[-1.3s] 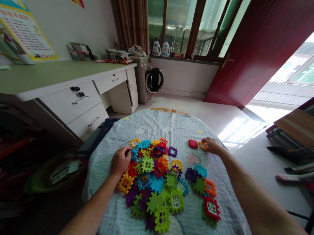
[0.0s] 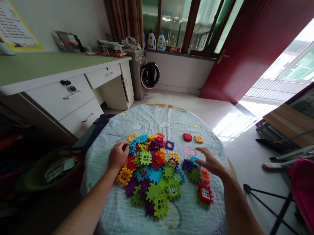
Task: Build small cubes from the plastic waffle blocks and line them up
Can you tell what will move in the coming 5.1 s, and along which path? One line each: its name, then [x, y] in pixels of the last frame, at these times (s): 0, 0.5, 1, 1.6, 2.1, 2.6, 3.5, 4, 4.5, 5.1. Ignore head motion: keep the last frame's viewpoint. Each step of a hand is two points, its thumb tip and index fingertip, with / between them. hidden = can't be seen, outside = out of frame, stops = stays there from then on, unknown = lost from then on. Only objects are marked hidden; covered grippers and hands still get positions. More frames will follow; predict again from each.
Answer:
red block with white window: [206, 194] [206, 194] [206, 194] [206, 194] [200, 186] [185, 170] [155, 158] [169, 167] stops
solid green waffle block: [195, 175] [184, 172] [183, 167] stops
orange waffle block: [205, 176] [201, 175] [196, 174] [195, 165] stops
solid purple waffle block: [187, 166] [176, 163] stops
light blue waffle block: [195, 161] [179, 158] [177, 154] stops
right hand: [196, 160]/[194, 149] [185, 166]/[185, 155] [196, 180]/[195, 167] [199, 167]/[202, 160] [198, 190]/[195, 178] [186, 167]/[188, 164] [154, 166]/[154, 161] [171, 154]/[173, 148] [175, 165]/[175, 162] [177, 171]/[167, 164]

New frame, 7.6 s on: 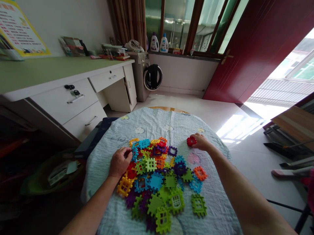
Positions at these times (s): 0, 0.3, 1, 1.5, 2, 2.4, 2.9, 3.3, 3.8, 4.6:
purple window waffle block: hidden hidden hidden hidden hidden hidden hidden hidden [172, 165] [181, 157]
left hand: [131, 152]/[131, 151] [131, 150]/[130, 149] [146, 151]/[145, 149] [149, 150]/[147, 147] [142, 152]/[144, 149] [130, 158]/[132, 155] [128, 158]/[130, 156] stops
right hand: [192, 146]/[189, 139] [186, 143]/[185, 132] [158, 155]/[154, 150] [173, 181]/[163, 175] [171, 156]/[168, 149] [180, 167]/[177, 162] [163, 188]/[157, 179] [178, 169]/[172, 164] [178, 165]/[173, 163] [185, 159]/[185, 155]

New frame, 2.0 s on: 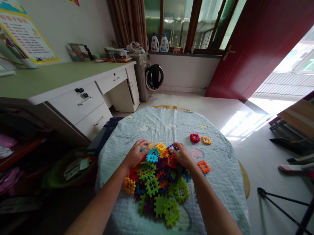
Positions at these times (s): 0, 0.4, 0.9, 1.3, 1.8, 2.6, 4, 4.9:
purple window waffle block: hidden hidden hidden hidden [176, 159] [185, 152] [188, 149] [186, 147]
left hand: [148, 148]/[149, 145] [137, 153]/[139, 151] [135, 153]/[137, 152] [136, 154]/[137, 152] [136, 154]/[137, 153] [136, 155]/[137, 153] [136, 155]/[137, 153] [137, 141]/[138, 141]
right hand: [175, 151]/[172, 145] [184, 160]/[181, 156] [169, 179]/[163, 171] [182, 163]/[177, 158] [182, 159]/[178, 158] [189, 153]/[189, 151] [188, 154]/[185, 144] [188, 153]/[185, 146]

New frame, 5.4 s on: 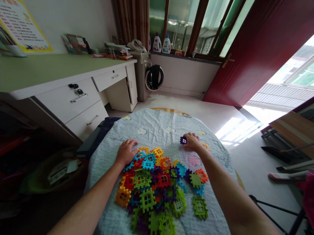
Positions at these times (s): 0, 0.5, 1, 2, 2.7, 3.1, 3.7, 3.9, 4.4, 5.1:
light blue window waffle block: hidden hidden hidden hidden hidden hidden hidden hidden [152, 171] [184, 164]
right hand: [185, 146]/[183, 139] [184, 148]/[181, 140] [184, 147]/[181, 139] [189, 173]/[188, 163] [181, 175]/[182, 163] [184, 170]/[185, 164] [188, 164]/[188, 160] [169, 170]/[170, 162] [150, 177]/[149, 175] [181, 166]/[186, 160]

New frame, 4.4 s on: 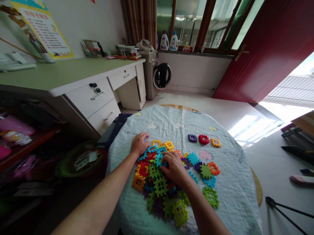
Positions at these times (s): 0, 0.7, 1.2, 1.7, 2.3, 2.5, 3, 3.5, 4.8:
light blue window waffle block: [164, 161] [195, 157] [193, 157] [191, 143] [187, 150] [187, 149] [185, 140] [182, 135] [182, 136]
right hand: [162, 167]/[162, 165] [192, 159]/[197, 154] [191, 160]/[196, 156] [189, 147]/[193, 140] [184, 151]/[191, 150] [183, 150]/[192, 149] [183, 144]/[186, 138] [182, 141]/[182, 131] [209, 170]/[209, 158]

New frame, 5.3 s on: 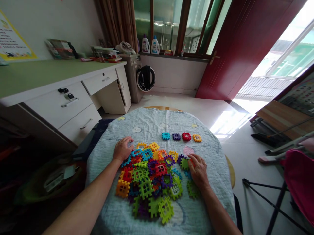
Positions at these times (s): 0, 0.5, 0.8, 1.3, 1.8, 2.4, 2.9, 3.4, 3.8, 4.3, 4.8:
solid green waffle block: [185, 163] [185, 163] [184, 164] [193, 154] [181, 152] [181, 148] [181, 148] [181, 148] [181, 148] [181, 148] hidden
green window waffle block: [193, 190] [193, 190] [193, 190] [193, 190] [193, 190] [193, 190] [194, 191] [189, 180] [190, 181] [187, 165] [181, 149]
right hand: [190, 161]/[187, 156] [184, 166]/[184, 158] [183, 169]/[184, 158] [191, 156]/[194, 151] [179, 156]/[181, 148] [185, 151]/[183, 147] [198, 198]/[189, 183] [193, 176]/[191, 184] [190, 186]/[190, 176] [186, 169]/[185, 159] [179, 152]/[181, 146]

